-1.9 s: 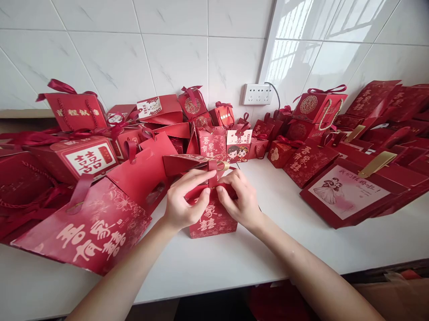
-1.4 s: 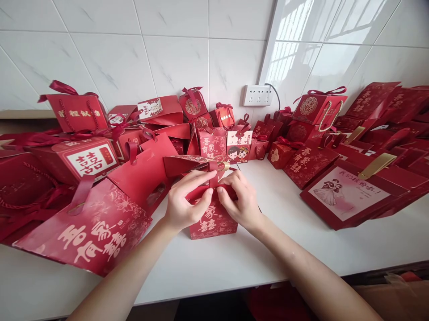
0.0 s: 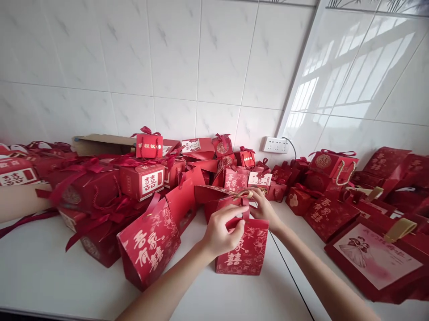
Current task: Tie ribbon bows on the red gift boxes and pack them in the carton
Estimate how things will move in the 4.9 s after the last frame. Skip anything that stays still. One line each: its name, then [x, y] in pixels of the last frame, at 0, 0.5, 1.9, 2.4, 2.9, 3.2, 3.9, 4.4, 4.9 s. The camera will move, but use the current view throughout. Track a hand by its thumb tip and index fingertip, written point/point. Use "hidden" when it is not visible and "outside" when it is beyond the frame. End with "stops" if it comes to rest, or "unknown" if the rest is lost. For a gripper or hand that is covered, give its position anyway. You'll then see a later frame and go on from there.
red window gift box with gold ribbon loop: [220, 198] [224, 195] [256, 225] [256, 225] [256, 225] [256, 225] [256, 225] [256, 225] [281, 210]
red floral gift box with gold ribbon loop: [210, 209] [210, 209] [210, 209] [215, 195] [223, 193] [227, 193] [210, 200] [207, 197] [209, 193]

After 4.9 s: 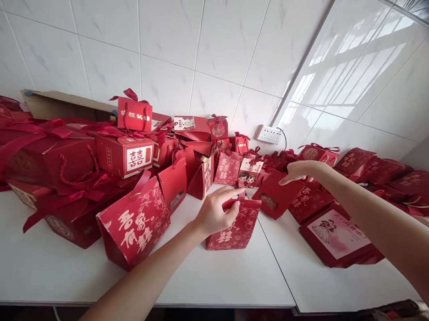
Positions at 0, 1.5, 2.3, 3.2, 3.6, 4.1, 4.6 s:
red floral gift box with red ribbon loop: [234, 226] [237, 225] [244, 226] [259, 196] [263, 198] [254, 204] [259, 207]
red window gift box with gold ribbon loop: [276, 194] [229, 173] stops
left hand: [237, 201]/[247, 191] [238, 200]/[247, 190] [242, 203]/[253, 193] [244, 213]/[238, 183] [242, 210]/[239, 184] [239, 194]/[236, 191] [248, 221]/[243, 194]

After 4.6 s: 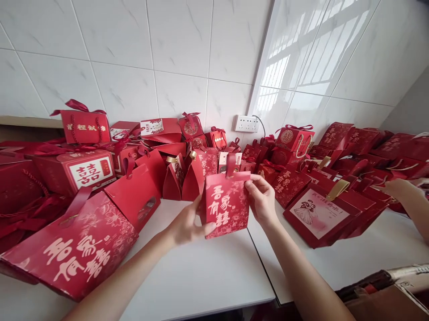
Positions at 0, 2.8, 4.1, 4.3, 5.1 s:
red window gift box with red ribbon loop: hidden hidden [142, 191] [156, 195] [199, 210]

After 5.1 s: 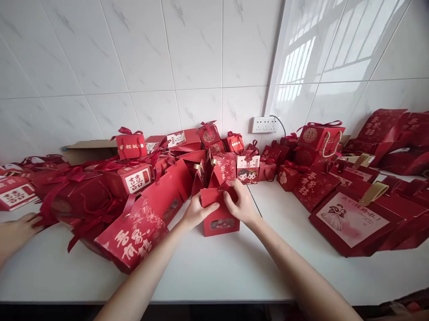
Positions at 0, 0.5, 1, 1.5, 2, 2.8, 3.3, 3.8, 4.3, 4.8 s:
red window gift box with red ribbon loop: [221, 211] [219, 216] [218, 220] [220, 221] [220, 221] [220, 221] [220, 221] [221, 219] [240, 192] [233, 185]
left hand: [218, 200]/[216, 194] [219, 190]/[218, 191] [216, 193]/[224, 192] [216, 199]/[226, 189] [217, 198]/[225, 188] [218, 196]/[223, 187] [218, 197]/[224, 187] [219, 195]/[217, 181] [233, 211]/[220, 182] [213, 186]/[211, 180]
right hand: [226, 192]/[223, 191] [226, 196]/[226, 194] [226, 198]/[225, 198] [227, 197]/[228, 200] [227, 197]/[227, 199] [227, 196]/[228, 199] [225, 196]/[228, 200] [229, 201]/[232, 192] [267, 182]/[269, 178] [256, 179]/[256, 179]

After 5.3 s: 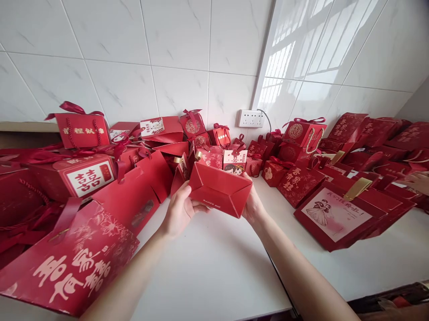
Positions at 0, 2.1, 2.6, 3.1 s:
red window gift box with red ribbon loop: [221, 190] [246, 235] [242, 226] [243, 242]
right hand: [245, 170]/[231, 175] [261, 173]/[266, 190] [288, 184]/[275, 172] [275, 218]/[277, 205]

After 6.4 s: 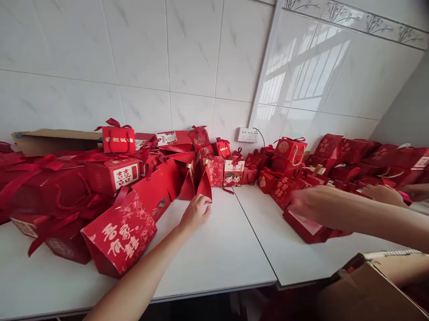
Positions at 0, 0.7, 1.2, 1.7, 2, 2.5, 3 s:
red window gift box with gold ribbon loop: [204, 183] [223, 197] [219, 210] [217, 212] stops
left hand: [208, 207]/[210, 204] [203, 196]/[199, 186] [213, 200]/[211, 201] [218, 188]/[217, 189] [216, 192]/[223, 186] [214, 193]/[222, 183] [214, 191]/[221, 182]

